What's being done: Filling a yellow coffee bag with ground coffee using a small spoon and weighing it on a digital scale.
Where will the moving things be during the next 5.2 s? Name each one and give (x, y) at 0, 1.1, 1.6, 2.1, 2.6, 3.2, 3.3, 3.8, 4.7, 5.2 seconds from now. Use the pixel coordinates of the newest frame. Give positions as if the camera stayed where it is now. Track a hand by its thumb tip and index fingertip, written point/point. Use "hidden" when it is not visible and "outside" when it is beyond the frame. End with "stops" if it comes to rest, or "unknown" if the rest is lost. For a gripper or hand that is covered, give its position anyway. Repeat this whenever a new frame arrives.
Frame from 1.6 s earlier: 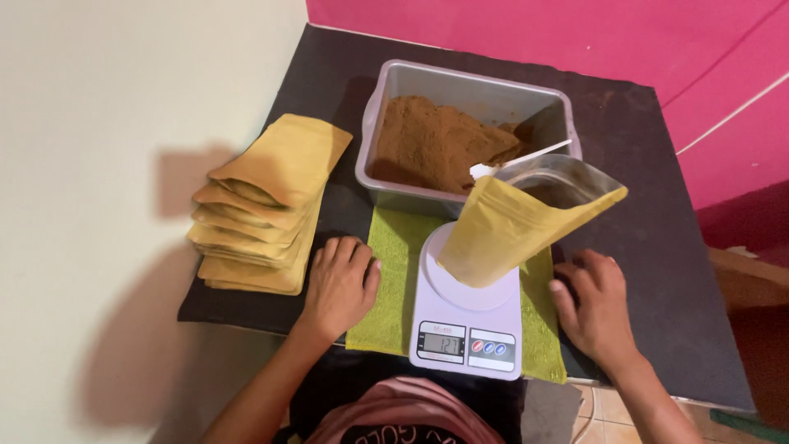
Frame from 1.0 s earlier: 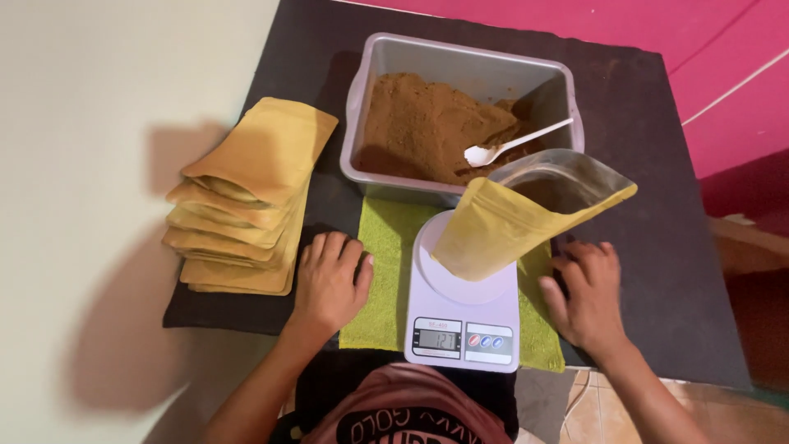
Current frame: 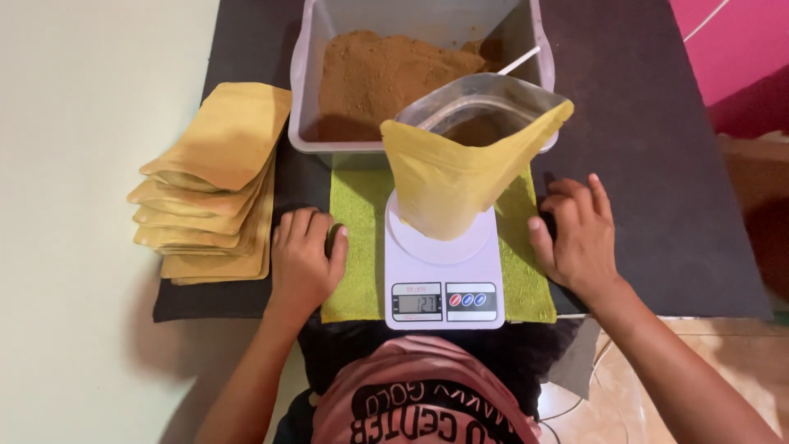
open yellow coffee pouch: (462, 158) (419, 148) (281, 224) (307, 233) (318, 228) (318, 219) (318, 219) (318, 219) (318, 219) (395, 202)
white digital kitchen scale: (444, 261) (444, 261) (444, 261) (444, 261) (444, 261) (441, 258) (443, 260) (563, 255) (577, 192) (577, 192)
left hand: (346, 229)/(333, 224) (330, 161)/(338, 157) (221, 246)/(213, 234) (249, 256)/(240, 244) (263, 259)/(249, 232) (431, 344)/(380, 279) (431, 339)/(390, 280) (485, 358)/(458, 289) (280, 286)/(254, 248) (343, 246)/(345, 244)
right hand: (527, 221)/(546, 209) (523, 224)/(530, 215) (477, 318)/(478, 286) (454, 342)/(454, 308) (483, 297)/(494, 258) (510, 233)/(519, 197) (511, 238)/(506, 209) (633, 248)/(625, 230) (555, 197)/(554, 177) (421, 238)/(406, 225)

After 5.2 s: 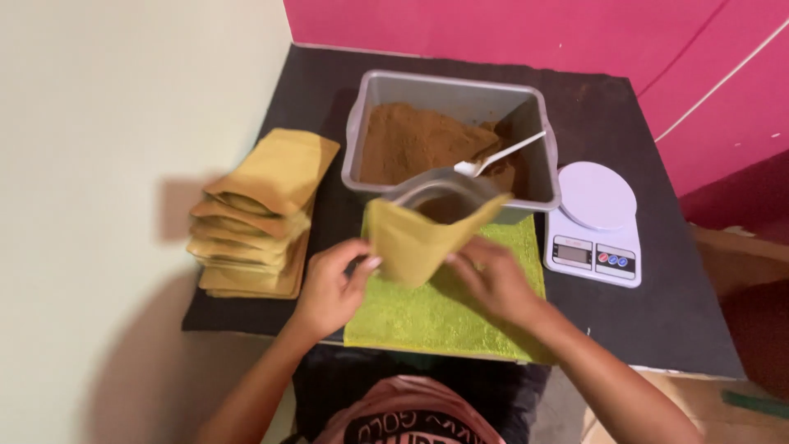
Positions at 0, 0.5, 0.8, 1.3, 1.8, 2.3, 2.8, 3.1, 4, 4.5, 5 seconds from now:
open yellow coffee pouch: (428, 229) (493, 242) (492, 239) (484, 243) (479, 252) (496, 229) (495, 238) (478, 250) (480, 267) (484, 279) (490, 278)
left hand: (378, 262)/(380, 261) (430, 276)/(435, 272) (426, 265)/(433, 263) (422, 272)/(429, 270) (418, 277)/(426, 278) (421, 267)/(429, 264) (458, 298)/(443, 248) (448, 313)/(442, 257) (448, 313)/(444, 257) (454, 312)/(458, 267) (446, 313)/(447, 263)
right hand: (448, 263)/(433, 252) (499, 286)/(500, 284) (508, 274)/(509, 273) (492, 278)/(488, 276) (482, 286)/(484, 290) (493, 276)/(492, 275) (467, 307)/(474, 264) (460, 314)/(463, 275) (463, 311)/(465, 260) (463, 309)/(475, 248) (464, 317)/(458, 256)

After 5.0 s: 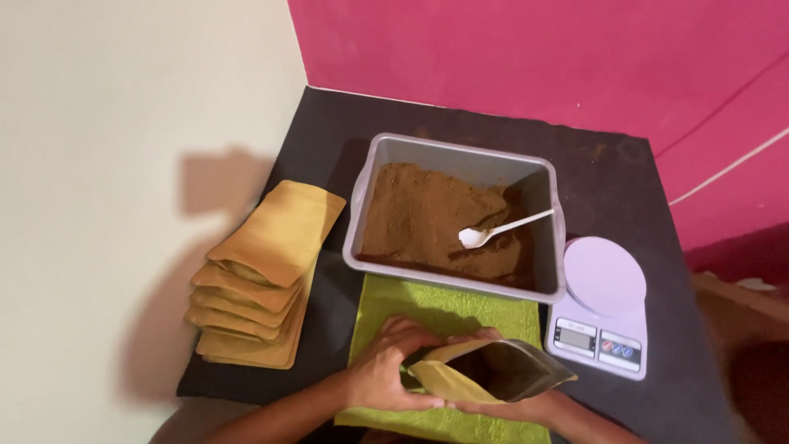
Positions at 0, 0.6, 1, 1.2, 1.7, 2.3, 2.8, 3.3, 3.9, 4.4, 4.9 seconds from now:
open yellow coffee pouch: (485, 372) (469, 354) (477, 352) (466, 351) (464, 350) (465, 337) (477, 337) (478, 332) (476, 343) (476, 344) (484, 327)
left hand: (437, 401)/(441, 347) (431, 398)/(438, 342) (432, 396)/(441, 337) (435, 392)/(440, 337) (432, 389)/(439, 341) (438, 389)/(445, 330) (439, 397)/(440, 340) (440, 397)/(439, 348) (443, 411)/(440, 349) (443, 411)/(440, 348) (443, 397)/(444, 339)
right hand: (454, 408)/(453, 340) (448, 407)/(454, 340) (448, 401)/(455, 338) (444, 402)/(449, 338) (446, 401)/(454, 335) (451, 405)/(456, 333) (456, 407)/(463, 346) (457, 409)/(461, 349) (454, 410)/(463, 370) (453, 412)/(464, 369) (457, 399)/(465, 352)

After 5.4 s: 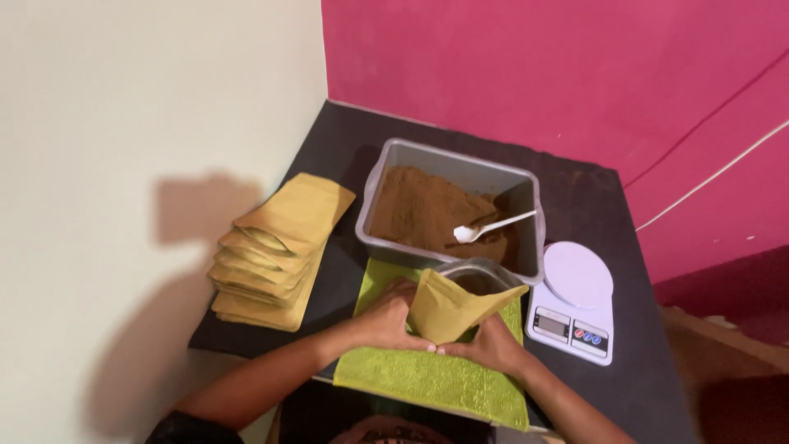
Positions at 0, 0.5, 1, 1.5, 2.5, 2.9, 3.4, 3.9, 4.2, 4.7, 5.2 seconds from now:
open yellow coffee pouch: (461, 302) (465, 305) (460, 313) (474, 318) (456, 309) (458, 299) (463, 301) (475, 292) (467, 286) (492, 283) (476, 281)
left hand: (428, 346)/(429, 296) (424, 337)/(431, 298) (425, 344)/(438, 297) (428, 342)/(443, 295) (425, 338)/(433, 304) (430, 329)/(444, 285) (426, 305)/(428, 302) (425, 291)/(424, 287) (418, 287)/(416, 288) (428, 275)/(426, 283) (421, 284)/(419, 290)
right hand: (438, 351)/(446, 299) (442, 349)/(449, 312) (436, 352)/(444, 308) (440, 349)/(454, 287) (437, 352)/(447, 310) (445, 341)/(450, 306) (453, 334)/(456, 303) (467, 318)/(468, 292) (480, 305)/(474, 296) (491, 293)/(495, 302) (476, 283)/(474, 290)

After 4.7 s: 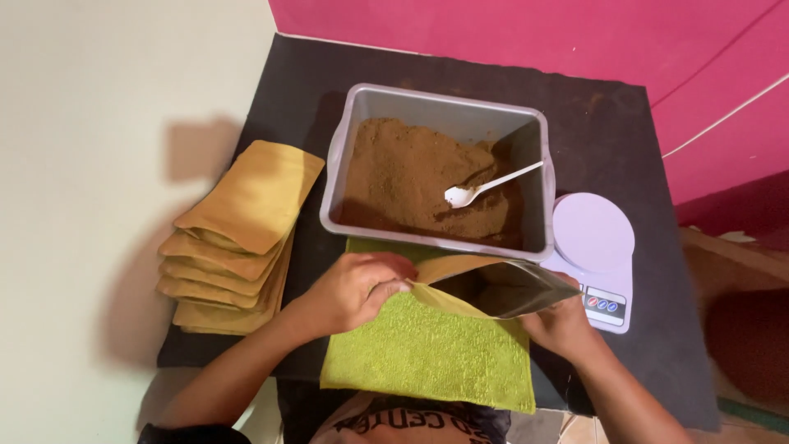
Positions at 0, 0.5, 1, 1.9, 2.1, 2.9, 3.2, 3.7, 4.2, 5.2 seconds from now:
open yellow coffee pouch: (491, 286) (471, 284) (454, 275) (457, 275) (478, 286) (472, 288) (473, 299) (452, 290) (509, 290) (479, 298)
left hand: (409, 285)/(409, 292) (404, 290)/(403, 295) (395, 291)/(395, 293) (396, 289)/(389, 292) (398, 291)/(396, 290) (401, 291)/(398, 299) (401, 297)/(398, 308) (390, 303)/(389, 303) (403, 288)/(405, 293) (402, 301)/(401, 307)
right hand: (490, 296)/(495, 305) (470, 290)/(468, 300) (475, 298)/(472, 302) (473, 295)/(464, 289) (494, 305)/(487, 300) (484, 292)/(502, 318) (483, 308)/(481, 305) (470, 310)/(463, 301) (514, 321)/(505, 319) (467, 319)/(468, 313)

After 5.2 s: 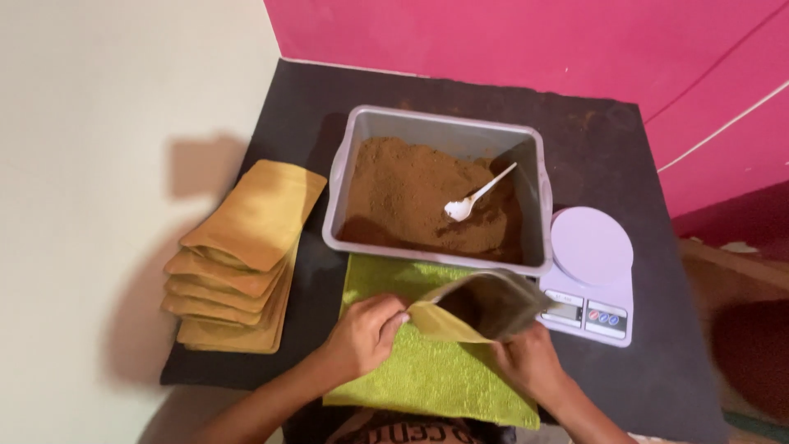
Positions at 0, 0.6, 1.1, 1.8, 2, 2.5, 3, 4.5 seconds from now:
open yellow coffee pouch: (478, 308) (461, 307) (463, 295) (476, 302) (472, 308) (458, 307) (516, 309) (454, 304)
left hand: (402, 313)/(401, 319) (401, 324)/(401, 321) (404, 327)/(403, 328) (404, 320)/(409, 313) (402, 320)/(402, 321) (405, 326)/(409, 313) (415, 305)/(422, 298) (393, 326)/(400, 310)
right hand: (467, 330)/(468, 324) (464, 336)/(466, 317) (469, 343)/(469, 321) (475, 333)/(471, 325) (453, 336)/(468, 301) (467, 337)/(459, 315) (493, 329)/(491, 320) (469, 337)/(465, 313)

